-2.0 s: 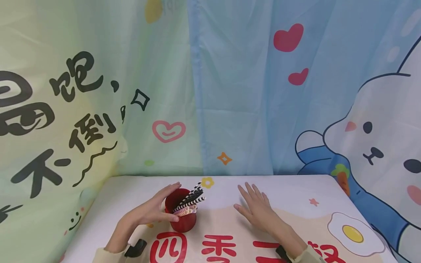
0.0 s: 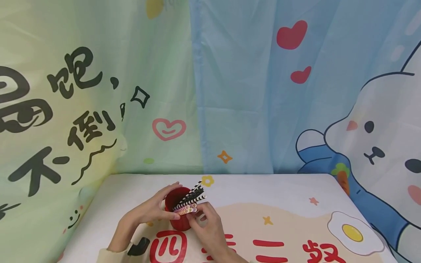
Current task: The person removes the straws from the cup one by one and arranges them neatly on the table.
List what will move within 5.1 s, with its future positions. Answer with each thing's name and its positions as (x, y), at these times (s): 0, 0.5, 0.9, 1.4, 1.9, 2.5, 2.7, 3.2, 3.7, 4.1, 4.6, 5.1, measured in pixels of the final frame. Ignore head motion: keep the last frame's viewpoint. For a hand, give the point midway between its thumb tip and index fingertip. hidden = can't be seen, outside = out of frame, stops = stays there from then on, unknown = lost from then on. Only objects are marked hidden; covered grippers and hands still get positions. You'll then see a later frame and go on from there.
purple straw: hidden (186, 210) (187, 210) (191, 207) (196, 206) (202, 203) (204, 203) (209, 202) (214, 201) (218, 201) (226, 199) (229, 196)
right hand: (194, 209) (194, 208) (195, 207) (202, 204) (206, 202) (214, 199) (216, 199) (220, 199) (224, 198) (227, 196) (226, 194) (225, 192)

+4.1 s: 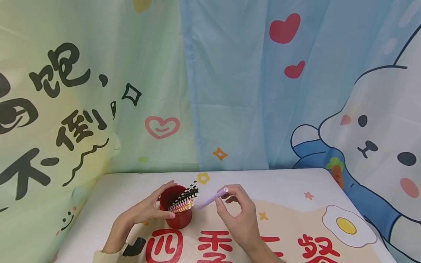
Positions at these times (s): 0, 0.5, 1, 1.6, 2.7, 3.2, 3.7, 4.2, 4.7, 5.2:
purple straw: (213, 199) (221, 196) (225, 194) (231, 187) (228, 185) stops
right hand: (222, 194) (221, 192) (220, 189) (222, 182) (218, 180) stops

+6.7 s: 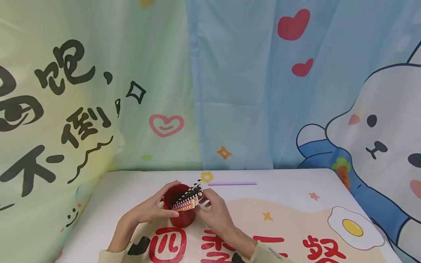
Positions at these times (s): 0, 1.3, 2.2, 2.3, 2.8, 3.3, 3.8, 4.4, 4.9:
red and white striped straw: hidden (187, 204) (188, 202) (188, 202) (191, 200) (197, 195) (206, 189) (217, 186) (216, 190)
right hand: (200, 199) (197, 199) (196, 202) (196, 202) (199, 199) (206, 192) (216, 185) (224, 183) (221, 185)

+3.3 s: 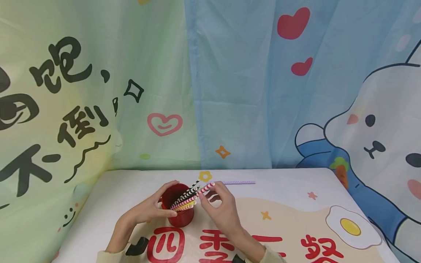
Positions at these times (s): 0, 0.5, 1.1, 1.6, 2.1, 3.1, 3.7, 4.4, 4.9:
red and white striped straw: (195, 195) (204, 189) (215, 186) (215, 190) (219, 187) (228, 187) (230, 189) stops
right hand: (205, 191) (214, 185) (222, 183) (219, 185) (221, 186) (224, 183) (225, 185) stops

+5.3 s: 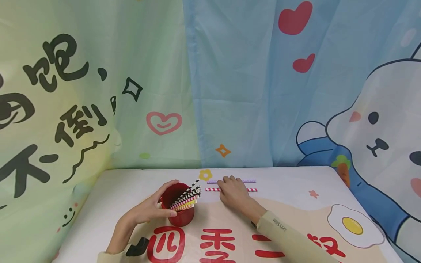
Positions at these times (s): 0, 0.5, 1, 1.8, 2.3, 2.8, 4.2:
right hand: (227, 186) (227, 187) (228, 187) (220, 189) (207, 200) (196, 205) (194, 202)

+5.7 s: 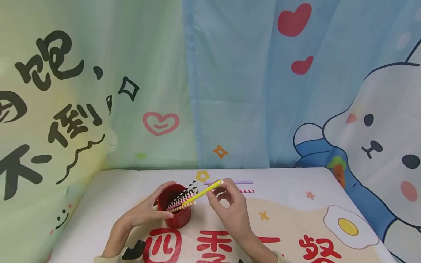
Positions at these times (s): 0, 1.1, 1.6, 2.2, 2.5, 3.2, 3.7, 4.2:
yellow straw: (201, 194) (216, 197) (229, 204) stops
right hand: (213, 188) (219, 195) (221, 200) (223, 196) stops

